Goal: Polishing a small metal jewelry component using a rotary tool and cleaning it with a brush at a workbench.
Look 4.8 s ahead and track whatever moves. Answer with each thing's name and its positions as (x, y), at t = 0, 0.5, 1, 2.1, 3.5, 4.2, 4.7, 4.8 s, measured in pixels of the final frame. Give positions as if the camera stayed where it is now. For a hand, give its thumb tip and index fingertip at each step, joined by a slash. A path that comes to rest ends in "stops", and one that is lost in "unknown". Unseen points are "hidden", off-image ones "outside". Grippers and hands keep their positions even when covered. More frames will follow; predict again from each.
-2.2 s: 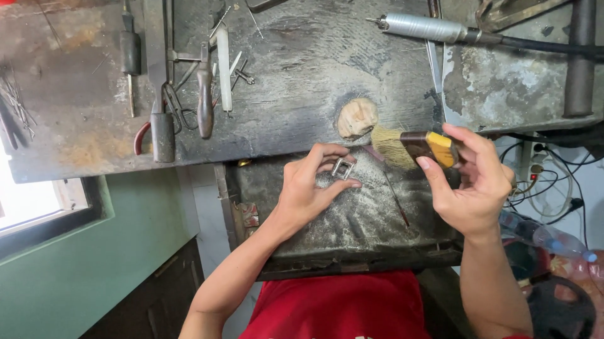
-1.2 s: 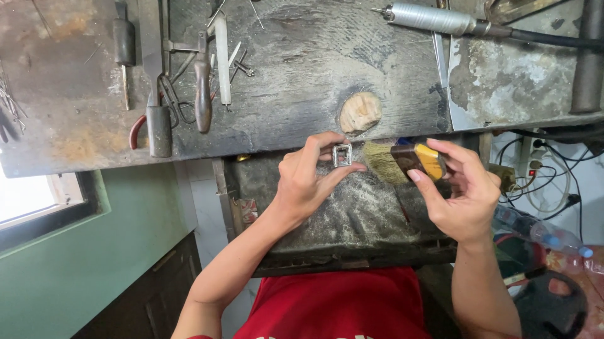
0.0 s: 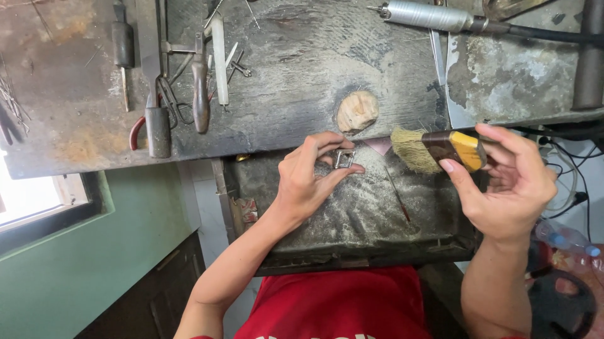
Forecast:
square silver ring: (344, 158) (349, 163) (322, 171) (320, 167) (295, 162) (316, 179) (341, 154) (344, 146)
brush with yellow and brown handle: (439, 151) (391, 153) (356, 215) (371, 166) (296, 109) (332, 159) (424, 159) (410, 174)
left hand: (362, 171)/(340, 141) (362, 174)/(345, 146) (329, 170)/(327, 162) (326, 180)/(328, 177) (299, 171)/(279, 156) (320, 190)/(317, 172) (341, 163)/(340, 140) (343, 154)/(341, 125)
right hand: (444, 158)/(486, 127) (403, 160)/(423, 139) (370, 212)/(389, 188) (411, 182)/(388, 166) (323, 122)/(310, 114) (369, 167)/(350, 158) (431, 165)/(454, 138) (421, 177)/(443, 149)

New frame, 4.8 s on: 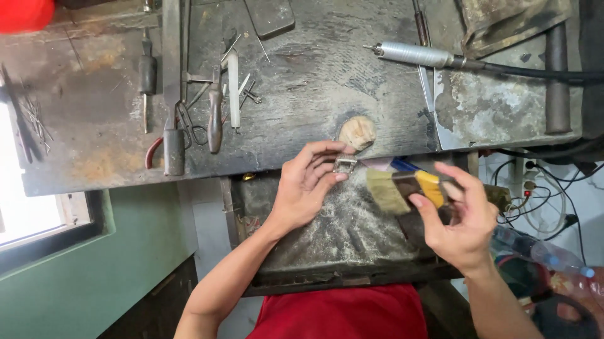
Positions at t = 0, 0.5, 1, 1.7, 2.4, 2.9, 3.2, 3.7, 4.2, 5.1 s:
square silver ring: (345, 166) (361, 115) (369, 107) (360, 98) (359, 103) (360, 105) (360, 105) (361, 105) (361, 105) (362, 91)
brush with yellow and brown handle: (406, 190) (367, 211) (375, 233) stops
left hand: (344, 173)/(342, 147) (375, 131)/(368, 97) (380, 120)/(373, 90) (365, 108)/(355, 74) (369, 116)/(352, 89) (369, 117)/(354, 91) (369, 118)/(354, 91) (370, 118)/(355, 91) (371, 118)/(356, 90) (353, 98)/(359, 75)
right hand: (416, 194)/(434, 168) (375, 208)/(368, 190) (381, 210)/(367, 205) (371, 101)/(369, 85) (372, 101)/(367, 91) (373, 101)/(368, 92) (374, 102)/(368, 93) (373, 102)/(369, 94) (373, 101)/(369, 94) (385, 90)/(397, 75)

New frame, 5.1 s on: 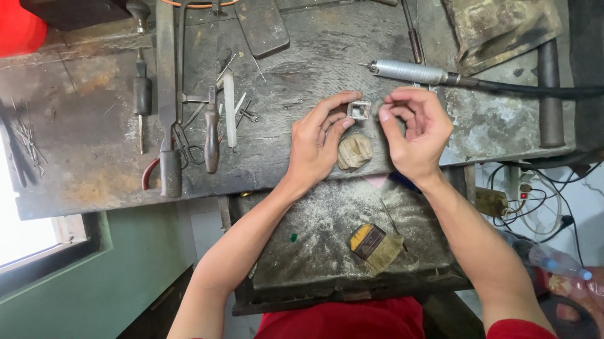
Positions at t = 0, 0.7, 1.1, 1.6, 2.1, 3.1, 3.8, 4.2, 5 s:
square silver ring: (359, 110) (360, 120) (367, 130) (360, 128) (365, 129) (364, 128) (363, 128) (363, 127) (368, 127)
silver rotary tool handpiece: (411, 73) (411, 73) (411, 73) (440, 108) (439, 127) (437, 123) (432, 129) (440, 122) (431, 131)
left hand: (350, 117)/(355, 95) (352, 121)/(362, 106) (357, 130)/(370, 116) (356, 132)/(363, 118) (361, 131)/(374, 112) (358, 135)/(365, 121) (358, 133)/(363, 123) (358, 134)/(366, 120) (359, 132)/(371, 118)
right hand: (382, 108)/(393, 94) (400, 93)/(426, 64) (397, 89)/(418, 55) (430, 96)/(445, 95) (413, 136)/(468, 104) (471, 99)/(436, 124) (448, 104)/(433, 127) (451, 100)/(454, 102) (404, 137)/(452, 117)

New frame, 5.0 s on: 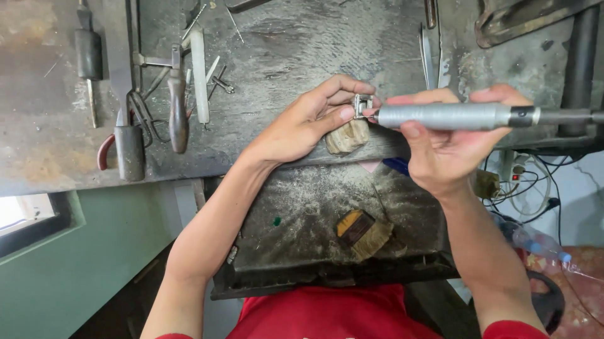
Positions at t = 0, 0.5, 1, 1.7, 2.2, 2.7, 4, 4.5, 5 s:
silver rotary tool handpiece: (442, 117) (433, 118) (437, 122) (438, 122) (434, 117) (429, 120) stops
left hand: (353, 111)/(367, 94) (354, 109)/(363, 98) (355, 109)/(362, 100) (354, 110)/(363, 98) (352, 112)/(357, 101) (352, 111)/(358, 101) (353, 112)/(357, 102) (353, 112)/(356, 102) (355, 112)/(352, 104)
right hand: (406, 121)/(470, 100) (399, 122)/(459, 107) (401, 127)/(463, 114) (406, 127)/(466, 111) (403, 124)/(462, 106) (399, 127)/(455, 110) (395, 126)/(453, 109) (395, 122)/(455, 108) (389, 124)/(450, 108)

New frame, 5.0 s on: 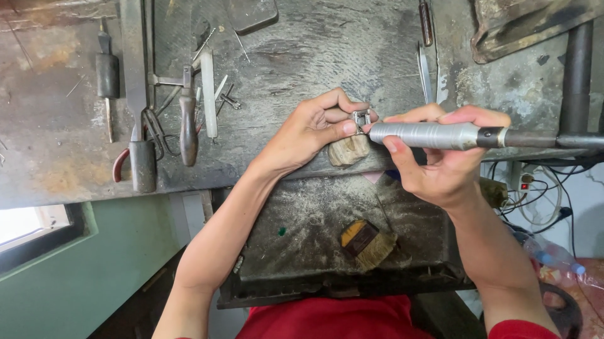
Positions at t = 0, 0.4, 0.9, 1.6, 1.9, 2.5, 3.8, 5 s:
right hand: (388, 139)/(446, 126) (383, 138)/(439, 125) (384, 137)/(440, 121) (382, 137)/(439, 117) (380, 136)/(437, 119) (387, 133)/(445, 124) (378, 133)/(436, 117) (385, 135)/(437, 103)

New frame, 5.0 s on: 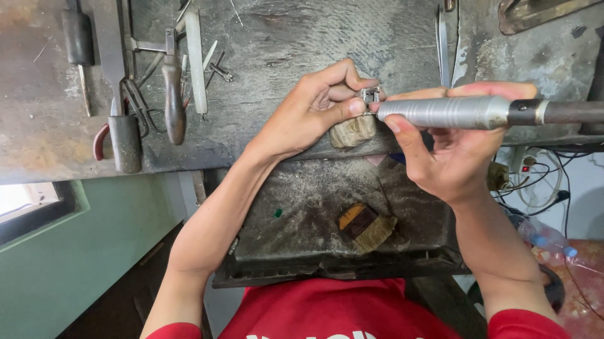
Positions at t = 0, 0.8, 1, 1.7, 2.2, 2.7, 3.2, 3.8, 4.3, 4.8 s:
square silver ring: (370, 99) (369, 100) (369, 100) (369, 100) (369, 100) (367, 100) (364, 92) (346, 88) stops
silver rotary tool handpiece: (442, 113) (465, 127) (468, 125) (482, 126) (483, 119) (477, 113) (483, 113) (484, 110) (495, 106) (513, 91)
white wax candle stick: (195, 62) (195, 62) (195, 62) (195, 62) (195, 62) (195, 62) (195, 62) (195, 62) (222, 20) (442, 12)
left hand: (367, 104)/(351, 100) (362, 104)/(367, 93) (363, 105)/(372, 92) (362, 106)/(366, 94) (360, 106)/(364, 94) (360, 107)/(364, 95) (360, 101)/(359, 85) (247, 62)/(228, 31) (236, 31)/(217, 43) unknown
right hand: (395, 115)/(461, 80) (426, 125)/(487, 117) (433, 122)/(497, 108) (447, 127)/(512, 106) (456, 116)/(508, 96) (451, 114)/(502, 87) (468, 110)/(512, 89) (469, 106)/(518, 81) (480, 100)/(532, 75) (502, 80)/(552, 69)

